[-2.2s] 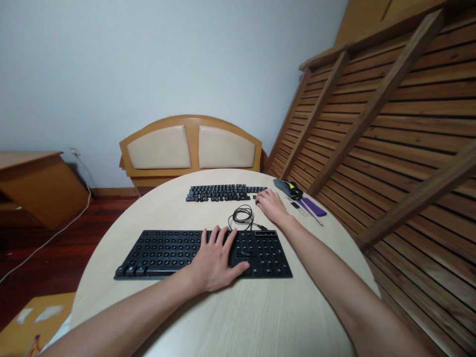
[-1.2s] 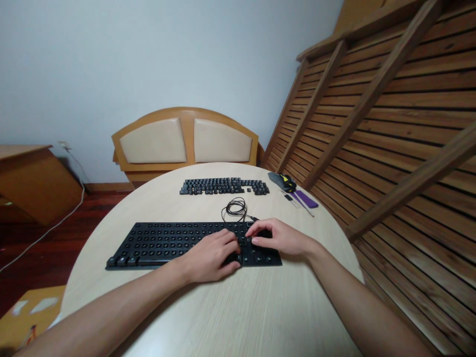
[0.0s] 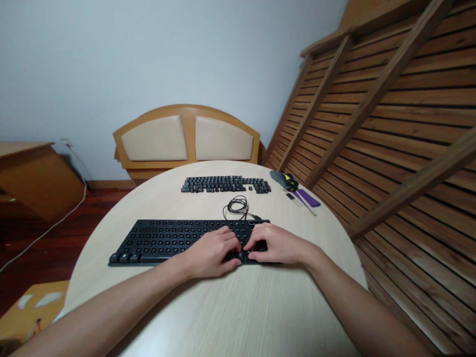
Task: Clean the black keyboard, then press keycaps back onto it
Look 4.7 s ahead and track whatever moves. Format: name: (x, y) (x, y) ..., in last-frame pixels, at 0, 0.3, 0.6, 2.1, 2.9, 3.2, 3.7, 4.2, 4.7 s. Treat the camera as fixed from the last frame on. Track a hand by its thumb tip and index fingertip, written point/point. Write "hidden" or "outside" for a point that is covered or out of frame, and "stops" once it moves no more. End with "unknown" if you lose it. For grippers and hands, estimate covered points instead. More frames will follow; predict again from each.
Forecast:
wide black keycap: (260, 190) (260, 190) (260, 190) (260, 190) (260, 190) (260, 190) (257, 194) (256, 209) (256, 217)
right hand: (251, 257)/(243, 255) (250, 259)/(244, 255) (250, 260)/(244, 256) (259, 269)/(242, 223) (255, 217)/(250, 203) (263, 198)/(262, 189) (258, 197)/(256, 195) (256, 210)/(253, 210) (254, 218)/(250, 218)

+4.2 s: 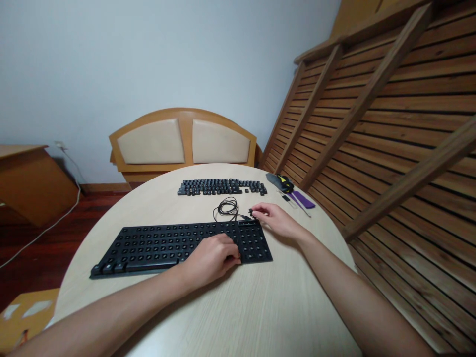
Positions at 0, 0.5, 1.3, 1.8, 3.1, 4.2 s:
wide black keycap: (251, 211) (249, 219) (248, 235) (248, 245) (247, 253) (248, 256)
left hand: (240, 260)/(237, 263) (237, 258)/(240, 261) (240, 262)/(239, 259) (240, 258)/(241, 250) (241, 260)/(240, 254) (243, 260)/(245, 257)
right hand: (252, 212)/(249, 212) (249, 221)/(246, 221) (249, 237)/(247, 238) (250, 249)/(246, 247) (248, 258)/(243, 254) (253, 259)/(252, 257)

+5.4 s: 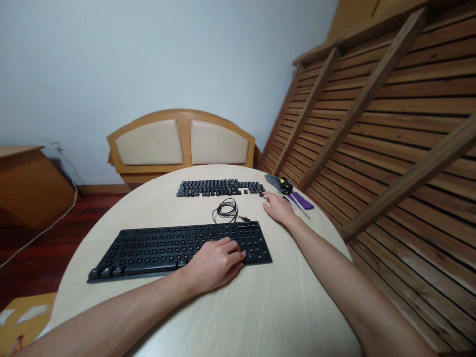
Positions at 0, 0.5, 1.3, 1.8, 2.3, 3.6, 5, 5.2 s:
small black keycap: (262, 195) (262, 199) (260, 241) (256, 251) (257, 254) hidden hidden hidden
long black keycap: (265, 193) (265, 193) (265, 193) (265, 193) (265, 193) (268, 195) (264, 232) (264, 237)
left hand: (242, 263)/(244, 260) (242, 263)/(244, 260) (239, 263)/(243, 254) (238, 263)/(243, 253) (238, 263)/(244, 252) (247, 265)/(257, 252) stops
right hand: (265, 204)/(263, 194) (263, 201)/(261, 199) (257, 244)/(254, 242) (257, 253)/(252, 251) (258, 258)/(255, 254) (265, 196)/(270, 192) (257, 229)/(260, 229) (257, 234)/(260, 235)

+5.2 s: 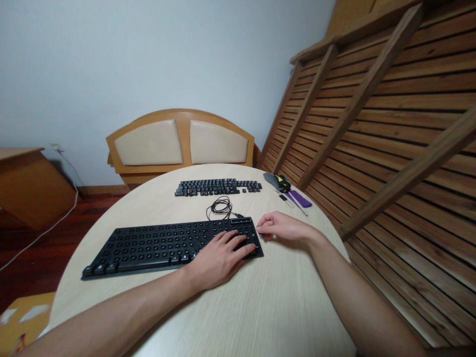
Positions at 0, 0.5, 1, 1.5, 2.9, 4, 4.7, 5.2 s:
long black keycap: (260, 234) (260, 239) (260, 243) (260, 247) stops
small black keycap: hidden hidden hidden hidden (256, 190) (256, 190) (259, 191) (251, 227)
left hand: (245, 261)/(255, 248) (242, 260)/(256, 250) (241, 259)/(258, 250) (244, 259)/(257, 250) (243, 261)/(251, 248) (242, 260)/(248, 243) (243, 259)/(241, 237) (242, 259)/(241, 237)
right hand: (254, 231)/(258, 233) (253, 236)/(257, 239) (252, 241)/(258, 242) (252, 244)/(259, 244) (256, 244)/(258, 243) (263, 212)/(262, 211) (260, 194)/(259, 191) (253, 228)/(252, 229)

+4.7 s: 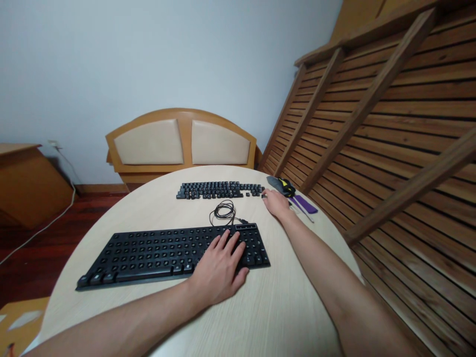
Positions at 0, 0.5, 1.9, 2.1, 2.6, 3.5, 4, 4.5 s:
small black keycap: (263, 195) (258, 236) (257, 250) (258, 248) (256, 245) hidden hidden hidden
small black keycap: hidden hidden hidden hidden hidden hidden (260, 196) (261, 211)
left hand: (248, 269)/(245, 244) (247, 269)/(246, 245) (246, 269)/(247, 245) (246, 270)/(254, 248) (248, 269)/(258, 250) stops
right hand: (264, 199)/(263, 195) (259, 236)/(257, 236) (257, 250)/(257, 253) (257, 245)/(257, 248) (255, 243)/(252, 239) (261, 201)/(260, 191) (261, 199)/(259, 196) (262, 212)/(261, 210)

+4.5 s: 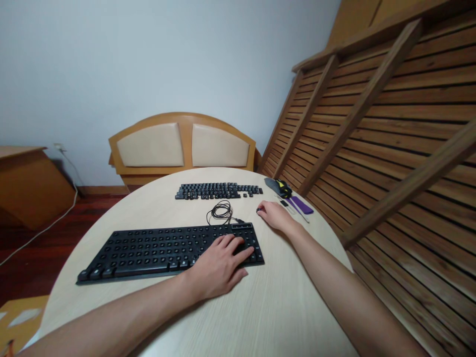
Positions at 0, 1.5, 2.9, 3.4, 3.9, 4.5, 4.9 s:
black keyboard: (174, 251) (174, 251) (174, 251) (174, 251) (174, 251) (178, 250) (207, 251)
small black keycap: (258, 211) (242, 247) (241, 247) (242, 248) (242, 248) hidden hidden
left hand: (247, 271)/(255, 250) (235, 269)/(237, 256) (235, 268)/(235, 258) (236, 268)/(236, 258) (236, 268)/(236, 258) (237, 271)/(240, 255) (237, 280)/(241, 247)
right hand: (259, 212)/(258, 211) (246, 251)/(244, 249) (244, 247)/(245, 249) (244, 246)/(247, 249) (245, 247)/(246, 250) (248, 238)/(242, 240) (268, 235)/(267, 238)

